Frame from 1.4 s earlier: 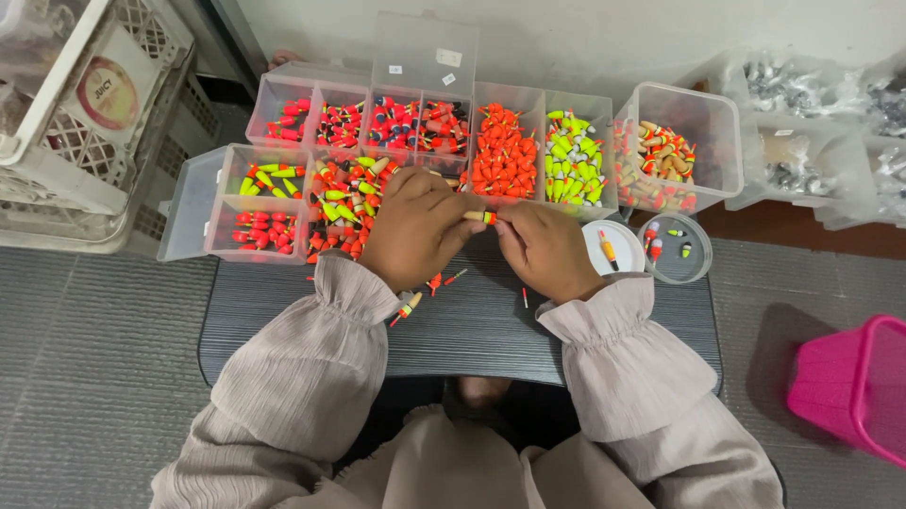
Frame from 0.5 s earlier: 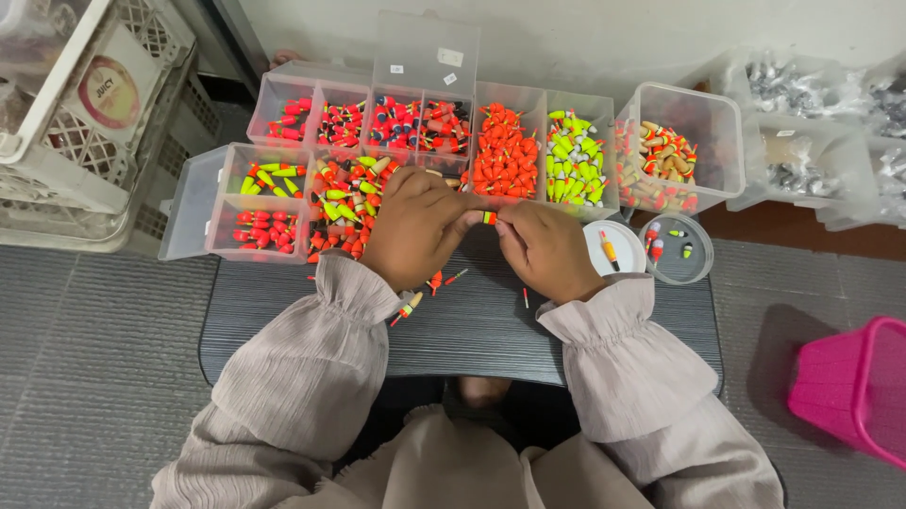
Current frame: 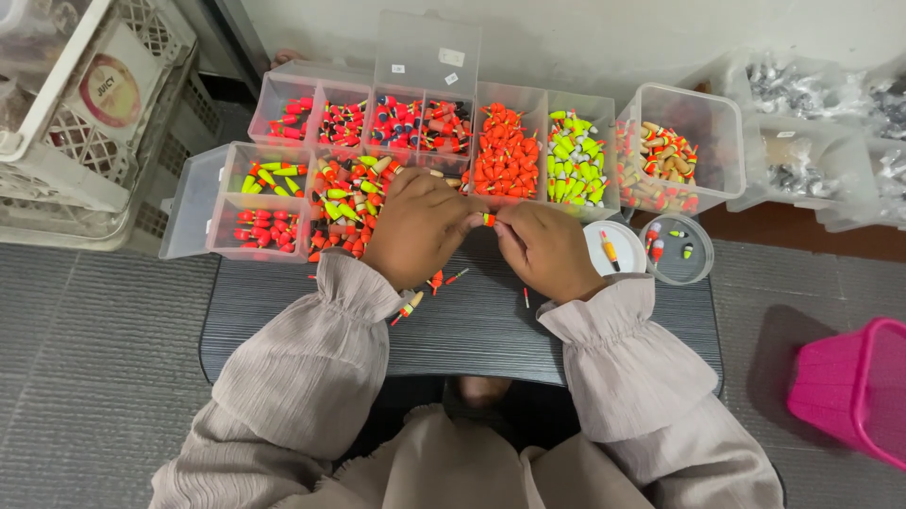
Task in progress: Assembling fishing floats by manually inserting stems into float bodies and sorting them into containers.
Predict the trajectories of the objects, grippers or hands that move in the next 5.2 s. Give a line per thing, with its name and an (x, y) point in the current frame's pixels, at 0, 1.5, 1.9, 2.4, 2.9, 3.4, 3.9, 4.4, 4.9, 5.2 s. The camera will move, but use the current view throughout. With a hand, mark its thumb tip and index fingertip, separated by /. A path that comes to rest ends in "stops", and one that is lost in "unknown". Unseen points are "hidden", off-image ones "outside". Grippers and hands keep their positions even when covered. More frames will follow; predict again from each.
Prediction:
neon yellow float: hidden (427, 210) (464, 216) (477, 216) stops
left hand: (482, 218)/(480, 207) (427, 215)/(419, 200) (466, 225)/(465, 202) (476, 219)/(475, 204) (482, 221)/(483, 201) (484, 223)/(483, 201) (479, 215)/(477, 201) (484, 219)/(479, 202) stops
right hand: (498, 226)/(495, 217) (705, 147)/(722, 135) (485, 227)/(484, 199) (494, 228)/(490, 219) stops

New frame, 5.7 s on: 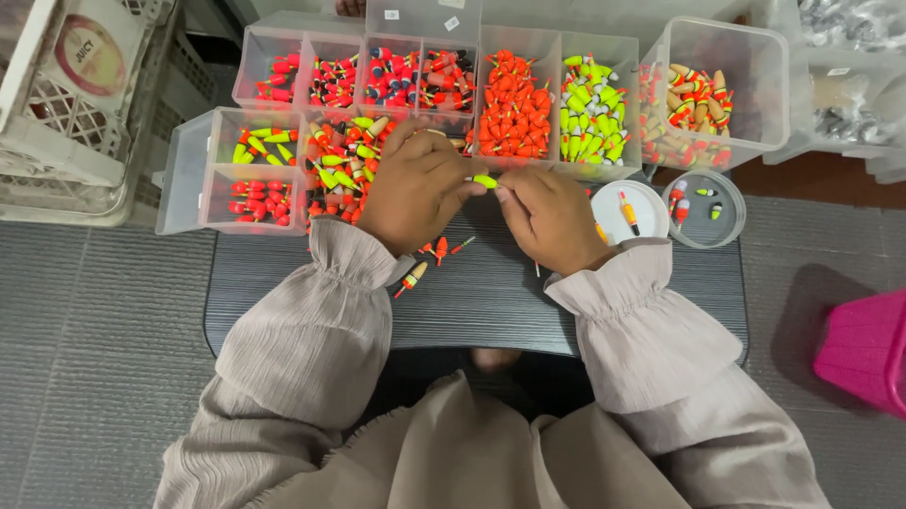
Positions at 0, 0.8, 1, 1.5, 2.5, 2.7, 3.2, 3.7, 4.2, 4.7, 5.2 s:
neon yellow float: (484, 181) (488, 171) (605, 148) hidden hidden hidden hidden hidden hidden hidden hidden
tan float with orange band: hidden hidden hidden hidden (480, 148) (494, 178) (497, 181) (496, 183) (504, 169) (503, 176) (504, 178)
left hand: (487, 181)/(484, 165) (489, 178)/(485, 149) (417, 143)/(416, 133) (421, 154)/(431, 144) (457, 156)/(456, 147) (474, 175)/(475, 170) (480, 177)/(479, 172) (483, 178)/(475, 180) (478, 169)/(482, 164) (483, 176)/(483, 169) (482, 177)/(485, 170)
right hand: (500, 189)/(496, 186) (508, 179)/(503, 176) (604, 132)/(587, 140) (572, 134)/(589, 102) (500, 182)/(503, 141) (496, 183)/(493, 160) (500, 185)/(510, 177) (503, 186)/(504, 178) (506, 179)/(510, 157) (502, 185)/(504, 169) (496, 189)/(502, 162)

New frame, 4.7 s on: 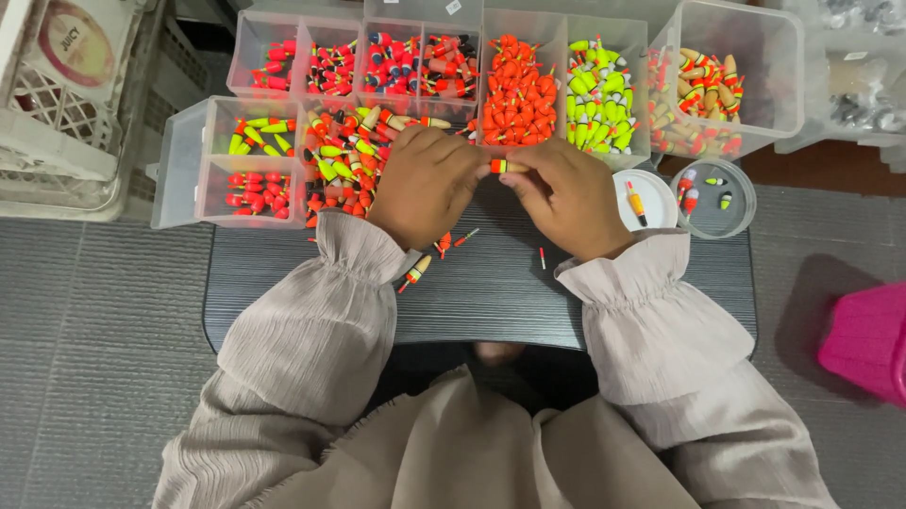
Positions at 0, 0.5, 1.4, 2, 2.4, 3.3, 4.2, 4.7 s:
tan float with orange band: (507, 167) (508, 169) (502, 169) (504, 167) (504, 171) (605, 115) hidden hidden
small orange float: hidden hidden hidden hidden hidden hidden (493, 177) (498, 203)
left hand: (485, 167)/(486, 159) (485, 168)/(488, 161) (483, 166)/(487, 159) (480, 163)/(485, 157) (483, 165)/(485, 160) (449, 145)/(449, 145) (477, 175)/(474, 172) (480, 188)/(472, 186)
right hand: (505, 176)/(508, 159) (499, 180)/(506, 152) (508, 177)/(508, 163) (506, 177)/(511, 156) (509, 176)/(508, 161) (581, 127)/(607, 143) (491, 184)/(493, 165) (614, 124)/(625, 104)

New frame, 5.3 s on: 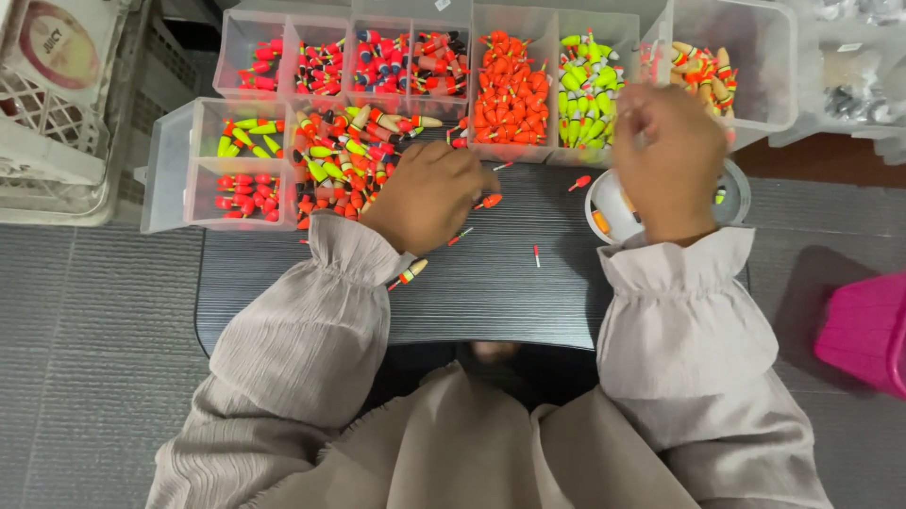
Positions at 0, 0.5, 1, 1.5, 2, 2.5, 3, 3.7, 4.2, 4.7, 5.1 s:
small orange float: (491, 201) (486, 190) (490, 172) stops
left hand: (468, 191)/(489, 196) (473, 201)/(465, 189) (469, 178)/(472, 172) (474, 175)/(476, 167) stops
right hand: (634, 115)/(619, 100) (487, 198)/(489, 183) (484, 181)/(487, 160) (488, 178)/(493, 160) (487, 179)/(492, 161) (490, 179)/(495, 160) (488, 178)/(492, 160) (486, 180)/(492, 162) (488, 181)/(494, 162) (489, 178)/(494, 161) (483, 180)/(487, 154)

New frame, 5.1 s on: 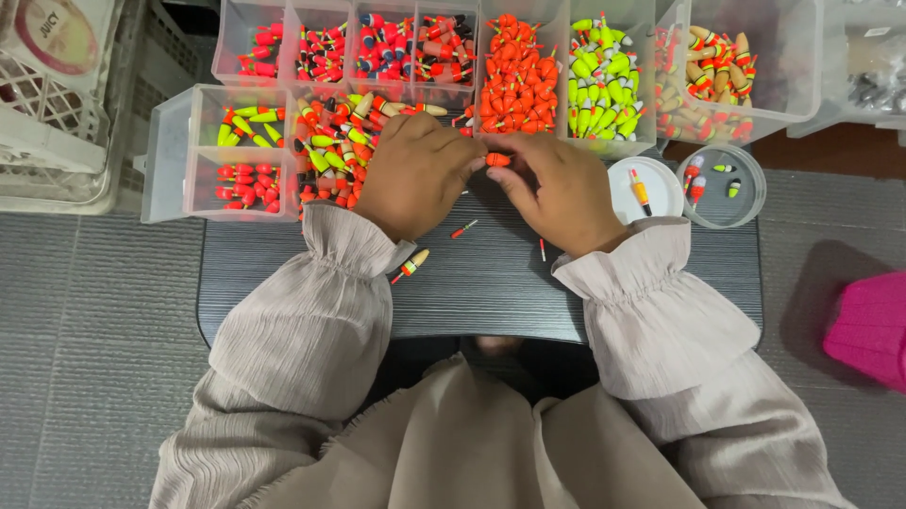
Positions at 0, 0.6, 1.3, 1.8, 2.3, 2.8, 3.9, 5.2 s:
small orange float: (497, 160) (493, 166) (542, 120) hidden hidden hidden hidden hidden
small orange float: hidden hidden hidden (424, 202) (466, 172) (477, 165) (493, 165) hidden
left hand: (481, 159)/(481, 152) (480, 164)/(485, 157) (453, 128)/(464, 116) (424, 209)/(419, 188) (477, 191)/(469, 157) (482, 176)/(477, 153) (488, 159)/(483, 147) (395, 222)/(375, 205)
right hand: (486, 170)/(491, 143) (502, 166)/(510, 170) (540, 128)/(544, 107) (473, 187)/(470, 164) (484, 180)/(482, 171) (493, 171)/(491, 165) (499, 164)/(495, 172) (556, 110)/(574, 70)

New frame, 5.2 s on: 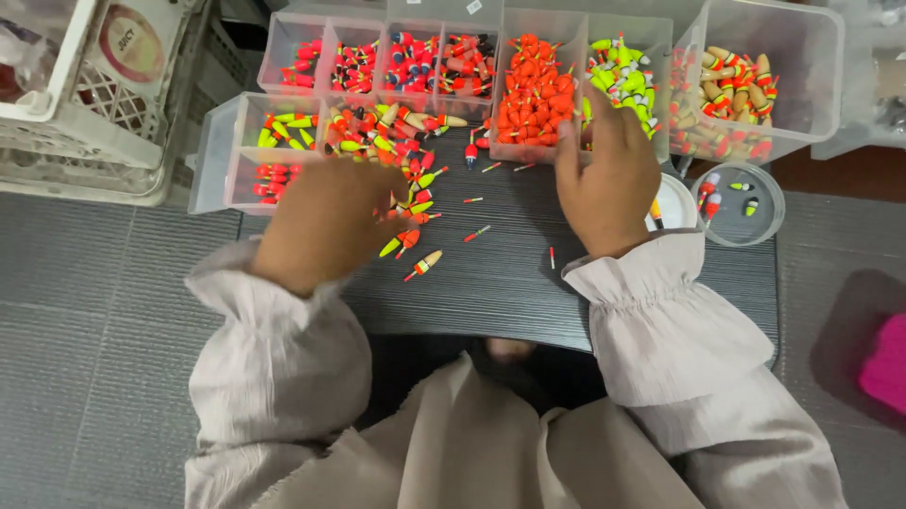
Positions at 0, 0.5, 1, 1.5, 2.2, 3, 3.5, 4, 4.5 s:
tan float with yellow and orange bands: (426, 263) (466, 252) (482, 237) (496, 189) stops
left hand: (414, 223)/(396, 207) (456, 250)/(456, 242) (479, 188)/(485, 180) (476, 184)/(479, 188) (479, 185)/(485, 183) stops
right hand: (570, 126)/(587, 88) (471, 245)/(469, 228) (492, 246)/(496, 226) (498, 203)/(498, 177) (499, 195)/(507, 166) (498, 192)/(502, 172) (504, 189)/(502, 186) (497, 194)/(505, 173) (502, 191)/(505, 182)

